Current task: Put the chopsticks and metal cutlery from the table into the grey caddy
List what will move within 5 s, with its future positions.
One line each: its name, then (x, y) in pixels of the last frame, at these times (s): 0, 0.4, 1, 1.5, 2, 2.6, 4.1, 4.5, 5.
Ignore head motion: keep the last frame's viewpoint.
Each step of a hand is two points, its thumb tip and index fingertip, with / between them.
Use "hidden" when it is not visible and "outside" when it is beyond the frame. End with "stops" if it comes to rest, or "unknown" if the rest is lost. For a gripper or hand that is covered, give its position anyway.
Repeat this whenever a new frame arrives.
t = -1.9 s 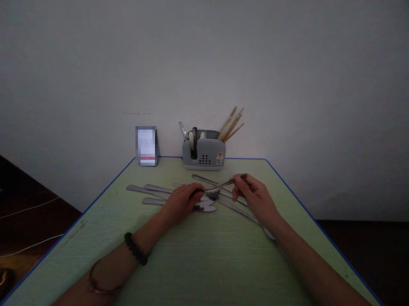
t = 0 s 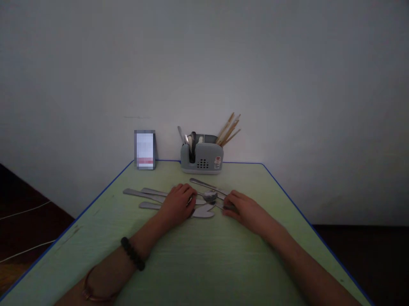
large metal spoon: (240, 218) (244, 223) (226, 193) (224, 193) (226, 193) (228, 189) (227, 191) (227, 191) (220, 188)
left hand: (194, 198)/(196, 196) (196, 199)/(199, 197) (205, 209)/(209, 197) (196, 197)/(206, 190) (204, 206)/(208, 193) (201, 202)/(202, 208) (203, 206)/(205, 205) (203, 208)/(207, 205) (192, 191)/(195, 190)
right hand: (225, 211)/(225, 210) (235, 217)/(232, 218) (232, 187)/(234, 187) (233, 187)/(231, 190) (239, 184)/(237, 187) (246, 178)/(242, 191) (244, 178)/(242, 191) (242, 179)/(242, 194) (233, 186)/(230, 189)

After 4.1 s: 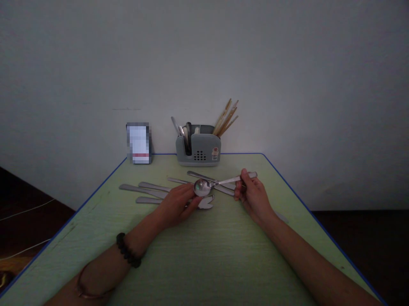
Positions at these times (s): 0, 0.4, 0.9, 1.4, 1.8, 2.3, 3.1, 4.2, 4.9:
large metal spoon: (224, 182) (224, 182) (217, 180) (214, 126) (186, 120) (188, 128) (190, 138) stops
metal spoon with slim handle: (188, 183) (188, 183) (188, 183) (188, 183) (188, 183) (188, 183) (188, 183) (200, 192) (207, 186)
metal table knife with wide curved blade: hidden hidden hidden (179, 209) (179, 209) (179, 209) (179, 209) (177, 218) (179, 217)
left hand: (200, 198)/(202, 197) (200, 200)/(205, 197) (189, 183)/(192, 183) (190, 184)/(191, 182) (190, 186)/(192, 185) (190, 187)/(193, 186) (188, 188)/(193, 181) (196, 190)/(197, 193) (193, 183)/(194, 183)
right hand: (242, 168)/(240, 181) (240, 169)/(240, 184) (230, 177)/(228, 180) (213, 109)/(218, 118) (183, 103)/(187, 110) (186, 110)/(188, 115) (217, 174)/(211, 166) (209, 196)/(203, 190) (216, 189)/(215, 191)

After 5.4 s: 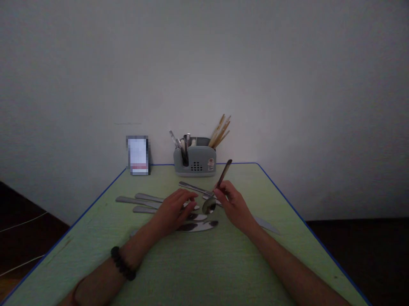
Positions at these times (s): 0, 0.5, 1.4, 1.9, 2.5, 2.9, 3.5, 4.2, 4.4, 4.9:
metal spoon with slim handle: (218, 185) (219, 196) (202, 193) (205, 179) (188, 137) (188, 143) hidden hidden hidden hidden
long metal table knife: (246, 215) (246, 215) (246, 215) (246, 215) (246, 215) (246, 215) (246, 215) (230, 212) (232, 211) (232, 198)
metal table knife with straight blade: (206, 192) (206, 192) (206, 192) (206, 192) (206, 192) (206, 192) (206, 192) (202, 195) (197, 195) (193, 198)
left hand: (194, 203)/(197, 198) (191, 198)/(193, 205) (188, 195)/(187, 188) (182, 187)/(187, 191) (185, 194)/(186, 198) (185, 194)/(186, 199) (187, 199)/(190, 197) (190, 202)/(193, 190) (190, 202)/(194, 191) (187, 201)/(194, 194)
right hand: (215, 189)/(215, 193) (210, 193)/(211, 195) (220, 193)/(215, 192) (218, 171)/(217, 175) (181, 120)/(186, 128) (185, 137)/(186, 140) (217, 202)/(217, 191) (211, 207)/(210, 203) (211, 203)/(208, 200) (216, 192)/(211, 192)

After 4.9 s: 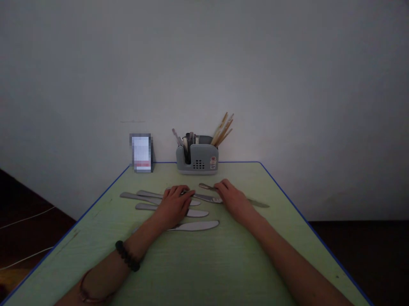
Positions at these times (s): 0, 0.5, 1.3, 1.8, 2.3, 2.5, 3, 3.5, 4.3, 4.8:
long metal table knife: (234, 196) (248, 186) (218, 186) (219, 196) (223, 197) (223, 192) (227, 178) (223, 182) (224, 176) (220, 183)
metal table knife with straight blade: (195, 196) (198, 198) (198, 198) (198, 198) (196, 201) (195, 201) (183, 184) (190, 186) (189, 186) (192, 184)
left hand: (190, 198)/(196, 191) (193, 199)/(197, 190) (182, 183)/(180, 186) (188, 193)/(184, 181) (187, 198)/(184, 197) (187, 197)/(185, 198) (180, 186)/(180, 187) (186, 189)/(180, 200) stops
right hand: (218, 190)/(213, 189) (272, 160)/(260, 187) (229, 179)/(228, 181) (221, 198)/(224, 207) (225, 199)/(228, 207) (223, 192)/(229, 202) (232, 179)/(236, 190) (223, 184)/(226, 194) (227, 180)/(229, 189) (224, 181)/(226, 191)

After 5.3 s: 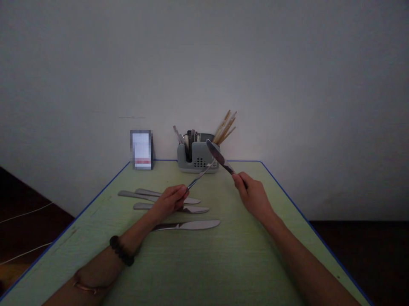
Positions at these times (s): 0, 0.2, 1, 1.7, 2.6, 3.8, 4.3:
long metal table knife: (230, 170) (236, 167) (225, 181) (227, 176) (237, 176) (220, 190) (221, 132)
metal table knife with straight blade: (196, 179) (196, 179) (194, 180) (196, 182) (196, 197) (194, 201) (194, 201)
left hand: (189, 187)/(181, 200) (189, 187)/(182, 199) (187, 186)/(183, 199) (190, 187)/(183, 200) (190, 198)/(186, 204) (191, 186)/(189, 187) (185, 183)/(180, 169)
right hand: (233, 176)/(236, 188) (237, 173)/(240, 185) (228, 180)/(232, 192) (226, 180)/(225, 188) (236, 171)/(242, 190) (224, 189)/(230, 191) (227, 119)/(225, 130)

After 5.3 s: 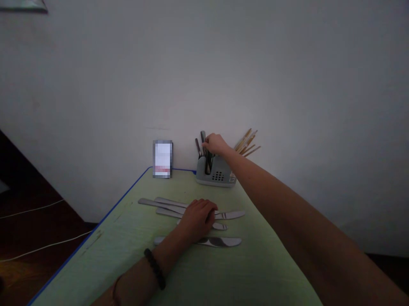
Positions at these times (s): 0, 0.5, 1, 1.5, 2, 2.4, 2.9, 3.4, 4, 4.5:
long metal table knife: (206, 150) (195, 148) stops
metal table knife with straight blade: (214, 217) (214, 217) (214, 217) (215, 217) (229, 210) (241, 212) (255, 197) (254, 201) (262, 154) (219, 149)
left hand: (213, 211)/(217, 211) (212, 211)/(215, 212) (210, 211)/(212, 212) (206, 216)/(203, 210) (216, 208)/(213, 208) (218, 203)/(208, 202) (206, 192)/(203, 192) (222, 217)/(224, 209) (207, 202)/(209, 196) (205, 204)/(212, 202)
right hand: (203, 144)/(206, 146) (208, 147)/(207, 147) (230, 213)/(225, 207) (228, 220)/(228, 216) (234, 212)/(231, 210) (230, 209)/(229, 209) (254, 197)/(246, 196) (262, 192)/(259, 194) (262, 149)/(259, 153) (216, 144)/(219, 150)

